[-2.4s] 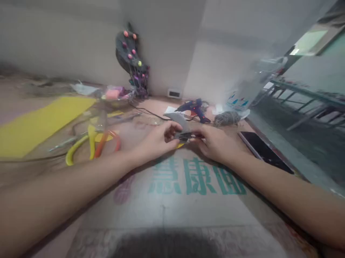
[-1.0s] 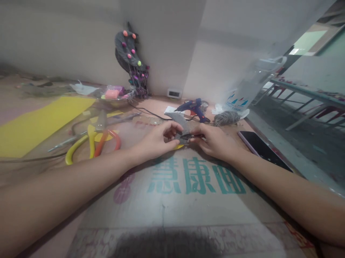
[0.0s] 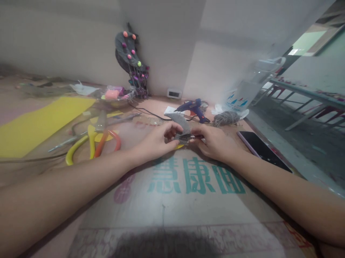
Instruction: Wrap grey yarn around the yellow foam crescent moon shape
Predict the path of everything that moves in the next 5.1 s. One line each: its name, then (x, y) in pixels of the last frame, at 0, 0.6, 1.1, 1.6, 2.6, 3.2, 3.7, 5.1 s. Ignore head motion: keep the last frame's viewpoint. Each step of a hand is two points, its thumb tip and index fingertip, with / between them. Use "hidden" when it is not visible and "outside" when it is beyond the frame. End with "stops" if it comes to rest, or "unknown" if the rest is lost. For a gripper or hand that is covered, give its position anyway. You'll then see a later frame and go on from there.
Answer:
small dark thread snips: (192, 136) (192, 136) (192, 136) (193, 137) (193, 137) (200, 128) (201, 130) (199, 132)
left hand: (179, 142)/(182, 133) (179, 141)/(182, 133) (179, 142)/(182, 133) (180, 142)/(182, 133) (180, 143)/(183, 134) (181, 140)/(178, 132) (182, 136)/(175, 145) (179, 142)/(180, 145)
right hand: (193, 139)/(189, 135) (193, 139)/(190, 134) (193, 138)/(191, 135) (192, 140)/(190, 135) (193, 139)/(190, 137) (191, 130)/(193, 134) (189, 132)/(189, 137) (188, 135)/(192, 141)

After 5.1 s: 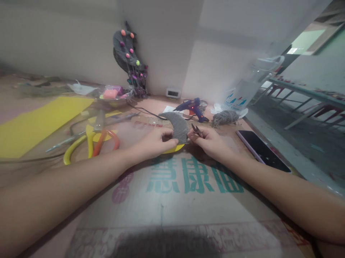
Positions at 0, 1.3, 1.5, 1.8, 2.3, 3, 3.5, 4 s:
yellow foam crescent wrapped in grey yarn: (181, 130) (180, 131) (179, 129) (175, 126) stops
left hand: (178, 141)/(179, 145) (181, 138)/(174, 144) (180, 136)/(175, 142) (178, 132)/(176, 137) stops
right hand: (187, 134)/(191, 140) (186, 134)/(187, 137) (190, 131)/(187, 133) (194, 133)/(189, 126) (194, 131)/(185, 126) stops

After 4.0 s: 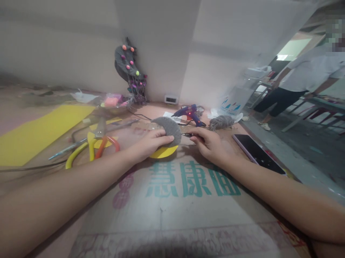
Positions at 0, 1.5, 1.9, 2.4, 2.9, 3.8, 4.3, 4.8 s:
left hand: (176, 139)/(173, 143) (178, 137)/(175, 142) (178, 136)/(178, 138) (178, 137)/(176, 141) (177, 136)/(176, 141) (177, 137)/(173, 143) (177, 136)/(174, 142) (179, 144)/(166, 149)
right hand: (190, 137)/(184, 134) (191, 139)/(185, 132) (189, 138)/(184, 132) (188, 139)/(182, 133) (187, 140)/(182, 134) (187, 140)/(182, 137) (190, 137)/(185, 131) (181, 142)/(186, 146)

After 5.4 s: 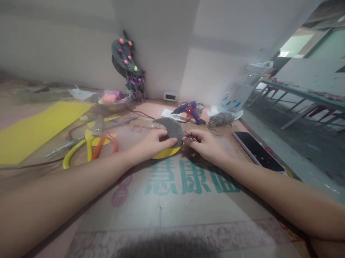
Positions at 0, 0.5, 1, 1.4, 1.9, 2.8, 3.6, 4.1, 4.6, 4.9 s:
left hand: (178, 140)/(165, 145) (178, 138)/(164, 144) (180, 141)/(169, 148) (176, 138)/(176, 141) (177, 140)/(182, 135) (178, 137)/(169, 146) (176, 138)/(171, 146) (175, 138)/(168, 148) (176, 134)/(172, 144) (177, 140)/(172, 146)
right hand: (181, 139)/(184, 143) (183, 136)/(185, 144) (183, 136)/(186, 141) (184, 135)/(186, 141) (181, 144)/(173, 133) (181, 139)/(191, 147) (183, 136)/(192, 144) (182, 136)/(191, 145) stops

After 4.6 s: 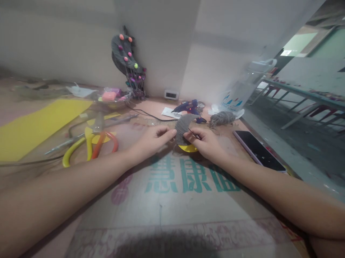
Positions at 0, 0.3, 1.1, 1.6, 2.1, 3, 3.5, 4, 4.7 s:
left hand: (177, 132)/(172, 142) (178, 138)/(173, 144) (177, 139)/(174, 145) (176, 138)/(172, 144) (177, 139)/(170, 147) (175, 138)/(173, 146) (176, 139)/(172, 148) stops

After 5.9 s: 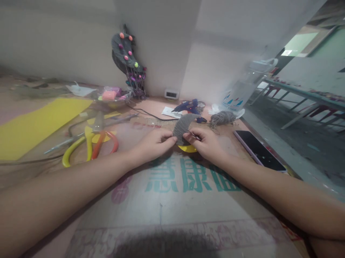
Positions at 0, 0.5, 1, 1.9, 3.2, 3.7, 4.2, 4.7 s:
small dark thread snips: (194, 135) (198, 130) (188, 134) (184, 135) (185, 134) (193, 132) (196, 135) (199, 133)
left hand: (177, 139)/(174, 148) (178, 139)/(175, 147) (177, 135)/(176, 143) (178, 137)/(176, 146) (178, 137)/(176, 146) (177, 136)/(175, 144) (177, 133)/(174, 141) (174, 130)/(175, 137)
right hand: (183, 135)/(194, 144) (189, 130)/(191, 128) (191, 134)/(187, 133) (188, 136)/(184, 135) (187, 136)/(183, 134) (188, 135)/(187, 126) (190, 134)/(186, 137) (190, 130)/(189, 136)

